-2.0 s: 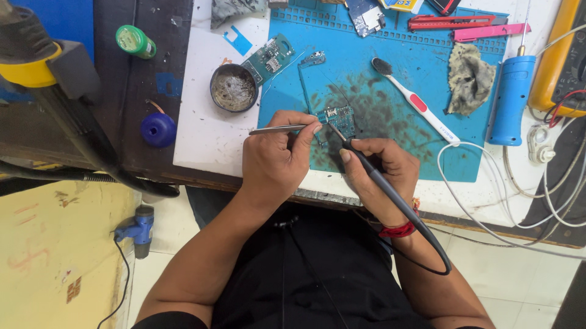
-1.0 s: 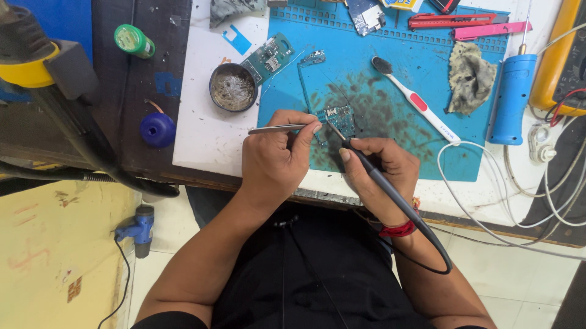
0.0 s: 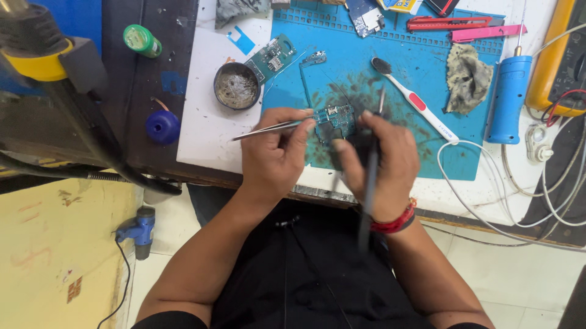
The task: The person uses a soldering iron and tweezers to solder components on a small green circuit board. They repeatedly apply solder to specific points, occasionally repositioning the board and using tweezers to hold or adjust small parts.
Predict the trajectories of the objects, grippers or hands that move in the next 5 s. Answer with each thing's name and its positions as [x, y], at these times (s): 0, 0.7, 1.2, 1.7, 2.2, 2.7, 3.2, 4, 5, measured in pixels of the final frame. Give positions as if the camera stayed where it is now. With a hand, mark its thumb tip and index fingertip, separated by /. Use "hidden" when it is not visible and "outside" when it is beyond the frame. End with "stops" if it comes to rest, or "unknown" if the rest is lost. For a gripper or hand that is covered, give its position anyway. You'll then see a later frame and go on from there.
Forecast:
black soldering iron: [373, 160] [366, 139] [359, 140] [395, 135] [374, 163] stops
metal tweezers: [273, 128] [273, 143] [289, 141] [293, 157] [279, 115] [281, 117] stops
small green circuit board with long arm: [334, 122] [337, 115] [331, 109] [324, 102] stops
left hand: [310, 124]/[302, 116] [310, 135]/[297, 125] [320, 135]/[310, 124] [325, 144]/[313, 131] [314, 114]/[307, 110] stops
right hand: [340, 141]/[365, 115] [349, 138]/[354, 104] [342, 135]/[348, 103] [371, 128]/[398, 98] [348, 143]/[358, 138] stops

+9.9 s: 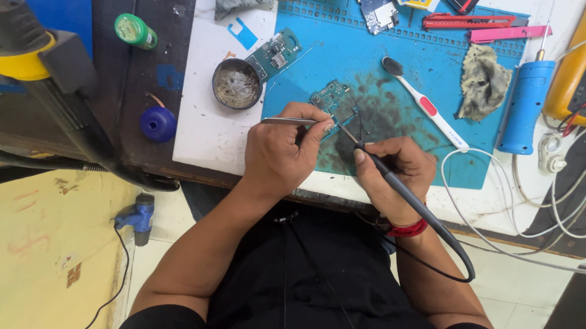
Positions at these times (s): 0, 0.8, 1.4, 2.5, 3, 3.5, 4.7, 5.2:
black soldering iron: [388, 175] [388, 174] [388, 174] [391, 170] [395, 96] [400, 2] [394, 162] [403, 96]
metal tweezers: [296, 122] [296, 121] [296, 121] [294, 120] [257, 121] [258, 119] [281, 115] [271, 115]
left hand: [329, 120]/[321, 117] [329, 121]/[320, 118] [329, 120]/[320, 118] [328, 120]/[318, 116] [302, 113]/[290, 104] [300, 110]/[289, 104] [318, 113]/[308, 108] [311, 110]/[305, 105]

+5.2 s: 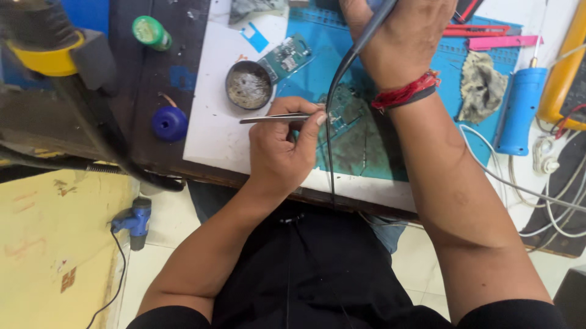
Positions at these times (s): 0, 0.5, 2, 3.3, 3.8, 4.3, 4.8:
black soldering iron: [404, 103] [414, 29] [392, 170] [393, 174] stops
metal tweezers: [283, 117] [275, 117] [295, 115] [295, 116] [295, 116] [347, 60] [346, 40]
left hand: [321, 113]/[315, 109] [316, 114]/[308, 109] [329, 114]/[320, 113] [328, 115]/[319, 114] [328, 115]/[319, 114] [337, 61]/[326, 62] [329, 47]/[321, 38]

